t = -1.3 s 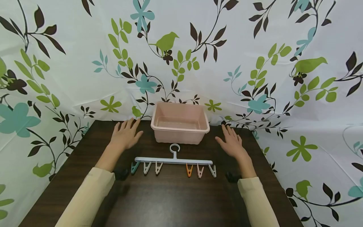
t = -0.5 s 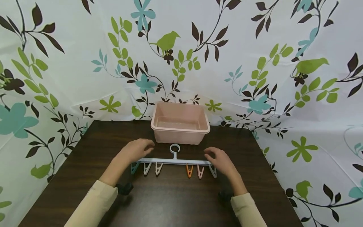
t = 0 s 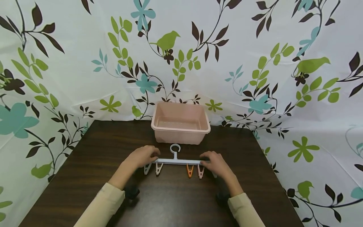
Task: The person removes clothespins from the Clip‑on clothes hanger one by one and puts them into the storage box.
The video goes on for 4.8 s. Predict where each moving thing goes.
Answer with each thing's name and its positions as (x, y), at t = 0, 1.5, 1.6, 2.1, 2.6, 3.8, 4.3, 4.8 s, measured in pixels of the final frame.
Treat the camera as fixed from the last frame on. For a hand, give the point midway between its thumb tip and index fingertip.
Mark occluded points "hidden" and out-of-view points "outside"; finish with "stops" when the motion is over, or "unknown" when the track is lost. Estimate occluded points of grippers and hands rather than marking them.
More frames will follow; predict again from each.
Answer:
light blue clip hanger: (175, 161) (175, 162) (175, 162) (176, 162) (177, 161) (177, 161) (177, 158) (177, 154)
pink clothespin: (201, 172) (200, 172) (200, 172) (201, 173) (202, 172) (201, 170) (200, 166) (200, 161)
orange clothespin: (190, 170) (190, 171) (190, 172) (191, 172) (191, 171) (190, 169) (189, 165) (189, 160)

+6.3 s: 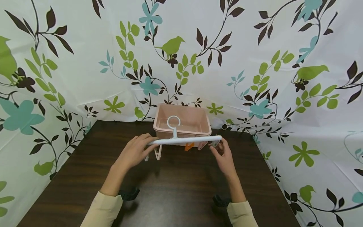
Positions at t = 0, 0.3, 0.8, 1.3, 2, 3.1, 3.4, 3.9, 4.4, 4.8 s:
light blue clip hanger: (179, 141) (180, 139) (180, 135) stops
white clothespin: (215, 144) (217, 143) (219, 142) (221, 139) (223, 137) (225, 135) (227, 138) stops
pink clothespin: (201, 146) (202, 144) (203, 140) (202, 138) (204, 137) (204, 136) (205, 139) stops
orange clothespin: (189, 146) (190, 145) (191, 141) stops
left hand: (155, 145) (156, 143) (157, 140) (157, 138) (156, 137) (156, 138) (157, 138) (158, 138) (158, 136) (156, 136)
right hand: (213, 142) (212, 145) (213, 145) (216, 143) (218, 139) (225, 137) (227, 139) (227, 141) stops

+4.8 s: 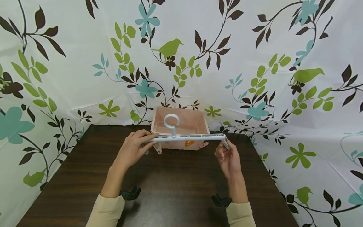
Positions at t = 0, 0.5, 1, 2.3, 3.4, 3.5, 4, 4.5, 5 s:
light blue clip hanger: (179, 138) (177, 136) (174, 135) (174, 134) stops
white clothespin: (226, 144) (225, 143) (219, 141) (198, 123) (189, 120) (187, 119) hidden hidden hidden
pink clothespin: (203, 145) (201, 143) (198, 141) (198, 140) (199, 140) (199, 140) (200, 140) (199, 142) (198, 137)
left hand: (153, 141) (152, 140) (149, 139) stops
right hand: (224, 145) (224, 145) (218, 139) (194, 124) (182, 118) (183, 118) (184, 120) (192, 120) (198, 131)

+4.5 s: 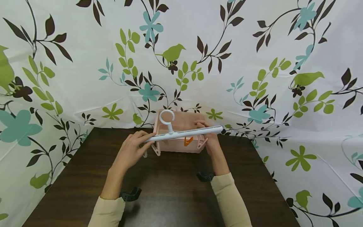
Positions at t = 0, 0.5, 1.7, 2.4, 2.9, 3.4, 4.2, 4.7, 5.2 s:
right hand: (194, 123) (200, 133) (197, 141) (198, 141) (199, 140) (202, 139) (205, 139) (208, 143) (208, 143)

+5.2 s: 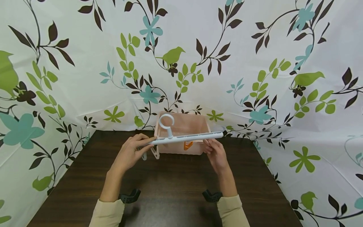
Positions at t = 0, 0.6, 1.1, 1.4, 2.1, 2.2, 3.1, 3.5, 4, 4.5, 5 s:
pink clothespin: (207, 144) (209, 144) (209, 144) (208, 144) (208, 142) (208, 142) (199, 125) (194, 125) (189, 123) hidden hidden
right hand: (209, 145) (210, 144) (209, 144) (208, 144) (209, 143) (207, 141) (200, 129) (194, 125) (187, 123) stops

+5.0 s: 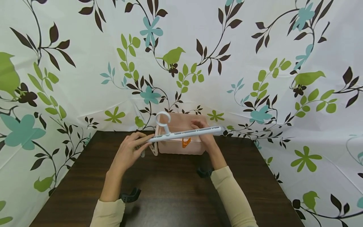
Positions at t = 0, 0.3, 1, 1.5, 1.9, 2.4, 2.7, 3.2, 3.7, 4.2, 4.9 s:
right hand: (190, 123) (189, 124) (187, 133) (185, 137) (183, 140) (181, 143) (183, 143) (183, 142) (184, 142) (187, 141) (189, 138)

